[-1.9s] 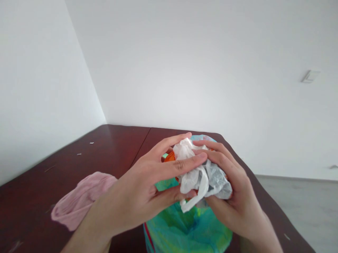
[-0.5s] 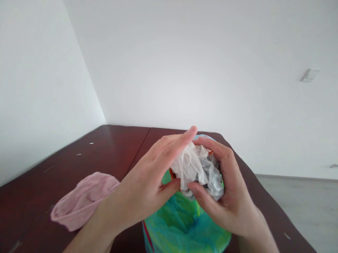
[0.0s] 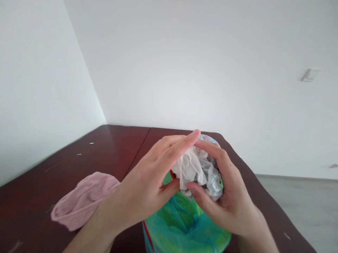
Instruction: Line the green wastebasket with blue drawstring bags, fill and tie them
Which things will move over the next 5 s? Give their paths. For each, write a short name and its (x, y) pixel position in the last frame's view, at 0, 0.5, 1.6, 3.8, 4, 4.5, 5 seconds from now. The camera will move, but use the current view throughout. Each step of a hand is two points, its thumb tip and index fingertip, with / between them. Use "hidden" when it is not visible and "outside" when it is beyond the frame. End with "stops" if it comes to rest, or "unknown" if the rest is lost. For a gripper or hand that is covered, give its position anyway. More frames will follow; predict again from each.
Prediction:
white plastic bag with orange print: (198, 171) (197, 171) (197, 171) (171, 196) stops
blue drawstring bag: (185, 223) (185, 223) (185, 223) (184, 205) (183, 203) (180, 201) (175, 177)
left hand: (182, 172)/(200, 133) (179, 172)/(201, 134) (178, 172)/(203, 137) (172, 149)/(166, 152) (173, 149)/(169, 148) (170, 148)/(170, 144) (153, 137)/(149, 144)
right hand: (187, 186)/(195, 143) (186, 185)/(194, 144) (186, 181)/(193, 145) (189, 148)/(186, 158) (187, 150)/(185, 156) (191, 150)/(192, 149) (203, 147)/(206, 147)

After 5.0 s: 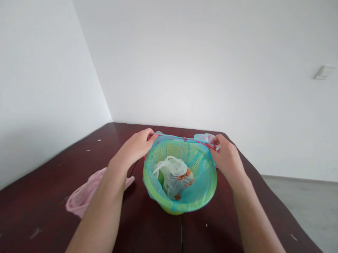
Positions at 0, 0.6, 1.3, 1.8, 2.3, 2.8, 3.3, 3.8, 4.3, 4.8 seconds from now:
blue drawstring bag: (182, 175) (185, 171) (182, 161) (182, 162) (185, 169) (184, 161) (178, 161) (186, 167) (188, 182) (189, 185)
left hand: (159, 135)/(155, 142) (131, 113)/(138, 109) (98, 126)/(142, 97) (150, 116)/(155, 109) unknown
right hand: (209, 146)/(212, 146) (249, 138)/(248, 151) (286, 142)/(240, 117) (250, 139)/(244, 123) (298, 143)/(277, 159) (269, 139)/(291, 115) (245, 140)/(282, 114) (188, 190)/(173, 159) (206, 164)/(199, 150) (201, 168)/(199, 170)

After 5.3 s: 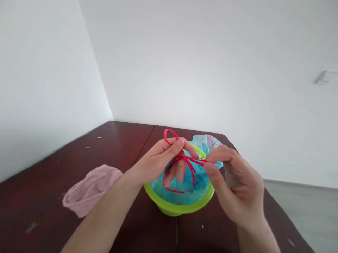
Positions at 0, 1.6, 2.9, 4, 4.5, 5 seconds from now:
blue drawstring bag: (182, 183) (200, 199) (181, 175) (184, 168) (182, 171) (189, 172)
left hand: (187, 140)/(196, 157) (209, 211)/(228, 209) (179, 153)/(184, 148) (184, 168)/(194, 161) (173, 162)/(185, 157) (186, 166)/(190, 142)
right hand: (204, 167)/(206, 169) (205, 164)/(199, 170) (207, 148)/(196, 151) (195, 169)/(191, 182) (189, 168)/(191, 142) (194, 172)/(190, 169)

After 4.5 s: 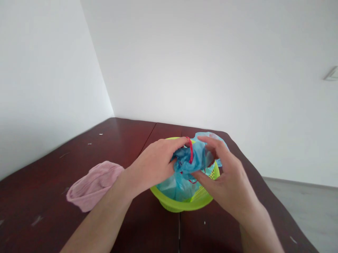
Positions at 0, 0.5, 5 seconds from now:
blue drawstring bag: (186, 168) (192, 169) (176, 141)
green mesh wastebasket: (183, 179) (183, 179) (178, 211)
pink towel: (95, 186) (95, 186) (196, 196)
left hand: (177, 159)/(189, 154) (192, 163)/(196, 139) (178, 216)/(156, 185)
right hand: (194, 166)/(196, 139) (199, 169)/(194, 167) (184, 171)/(190, 181)

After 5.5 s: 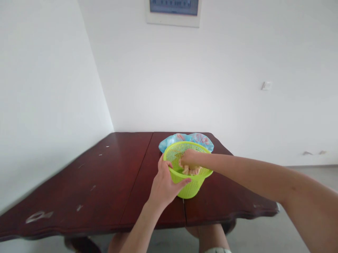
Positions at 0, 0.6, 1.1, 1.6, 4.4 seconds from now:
pink towel: (185, 163) (181, 163) (158, 173) (111, 182) (123, 169)
blue drawstring bag: (201, 142) (201, 142) (201, 142) (201, 142) (180, 136)
left hand: (188, 177)/(171, 159) (187, 176)/(172, 169) unknown

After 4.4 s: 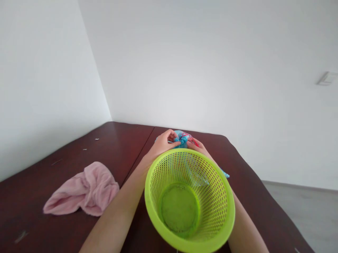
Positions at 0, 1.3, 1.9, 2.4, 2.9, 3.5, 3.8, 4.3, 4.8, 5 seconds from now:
blue drawstring bag: (186, 143) (189, 146) (181, 145) (186, 147) (185, 147) (179, 145) (176, 142) (180, 142) (185, 146) (181, 144)
left hand: (181, 143)/(176, 139) (183, 145)/(182, 142) (161, 128)/(164, 131) (184, 146)/(183, 141) (179, 142)/(178, 142) (166, 130)/(163, 131) (179, 137)/(163, 114) (171, 141)/(176, 131) (158, 135)/(164, 137) (154, 130)/(154, 126)
right hand: (186, 142)/(184, 141) (186, 142)/(186, 143) (188, 140)/(193, 145) (188, 141)/(184, 144) (191, 137)/(192, 143) (196, 135)/(195, 141) (189, 139)/(187, 141) (189, 141)/(193, 146) (213, 135)/(216, 140) (213, 136)/(216, 139)

